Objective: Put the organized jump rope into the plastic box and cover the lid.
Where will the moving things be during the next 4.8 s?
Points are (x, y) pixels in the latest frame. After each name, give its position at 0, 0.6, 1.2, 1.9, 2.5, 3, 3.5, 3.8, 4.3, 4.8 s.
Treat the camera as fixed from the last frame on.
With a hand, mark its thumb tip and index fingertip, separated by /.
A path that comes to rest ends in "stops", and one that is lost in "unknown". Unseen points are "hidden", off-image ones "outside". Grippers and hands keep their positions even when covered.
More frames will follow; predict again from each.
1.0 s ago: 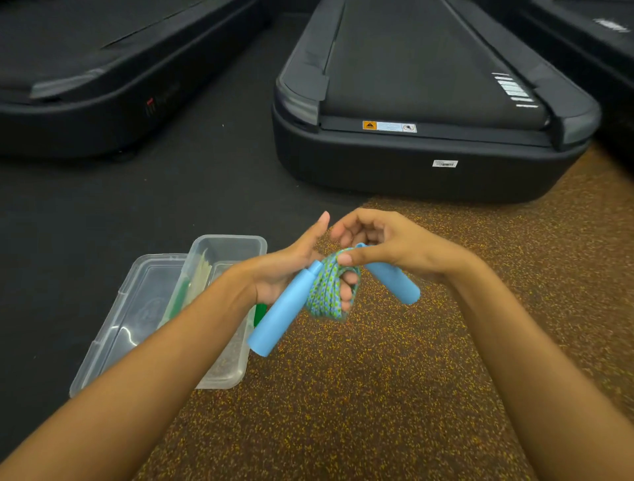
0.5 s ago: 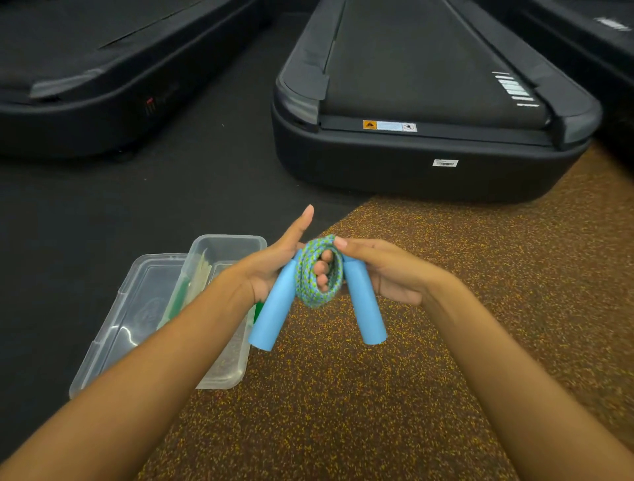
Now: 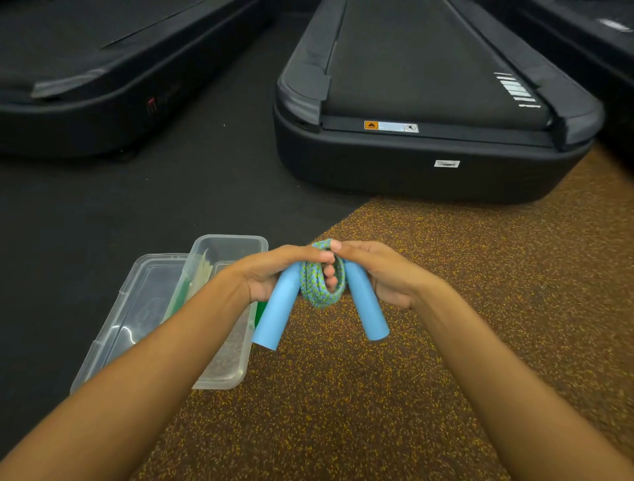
green jump rope with blue handles: (322, 281) (288, 266) (211, 297) (221, 327) (213, 324) (217, 318) stops
clear plastic lid: (136, 317) (136, 317) (136, 317) (136, 317) (136, 317) (127, 329) (137, 326) (116, 315) (105, 265) (158, 258)
left hand: (338, 261)/(335, 269) (298, 251)/(292, 252) (216, 274)/(214, 265) (217, 297)/(223, 302) (208, 282)/(210, 271) (110, 287)/(115, 280) (96, 331)/(108, 325) (87, 310)/(92, 302) (102, 248)/(103, 234) (167, 246)/(167, 240)
right hand: (328, 247)/(318, 262) (296, 235)/(290, 234) (219, 273)/(222, 263) (227, 294)/(234, 289) (223, 288)/(238, 273) (120, 301)/(133, 270) (121, 342)/(155, 313) (115, 327)/(145, 304) (123, 241)/(135, 243) (187, 233)/(201, 221)

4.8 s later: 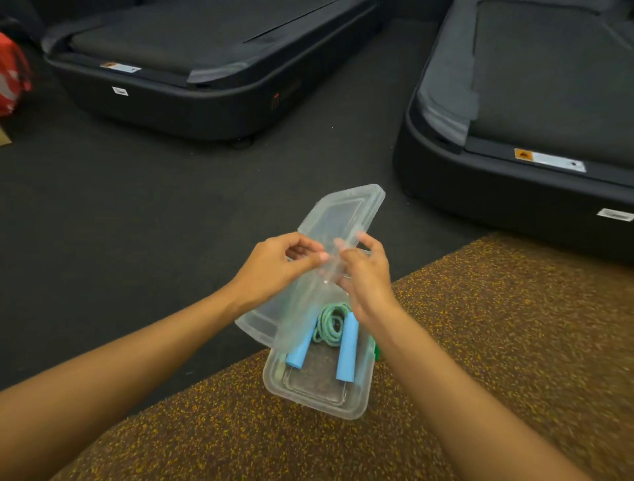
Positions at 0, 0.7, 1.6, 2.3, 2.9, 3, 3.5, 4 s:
clear plastic lid: (312, 266) (332, 309) (329, 320) stops
left hand: (325, 256)/(322, 248) (297, 285)/(296, 283) (296, 291)/(297, 292) (298, 297)/(294, 294) (284, 273)/(291, 294) (278, 269)/(290, 288) (292, 286)/(290, 287) (298, 283)/(294, 286)
right hand: (339, 244)/(349, 233) (378, 295)/(370, 282) (381, 317)/(380, 302) (373, 313)/(376, 302) (406, 312)/(387, 315) (409, 313)/(387, 313) (381, 318)/(382, 305) (374, 317)/(379, 301)

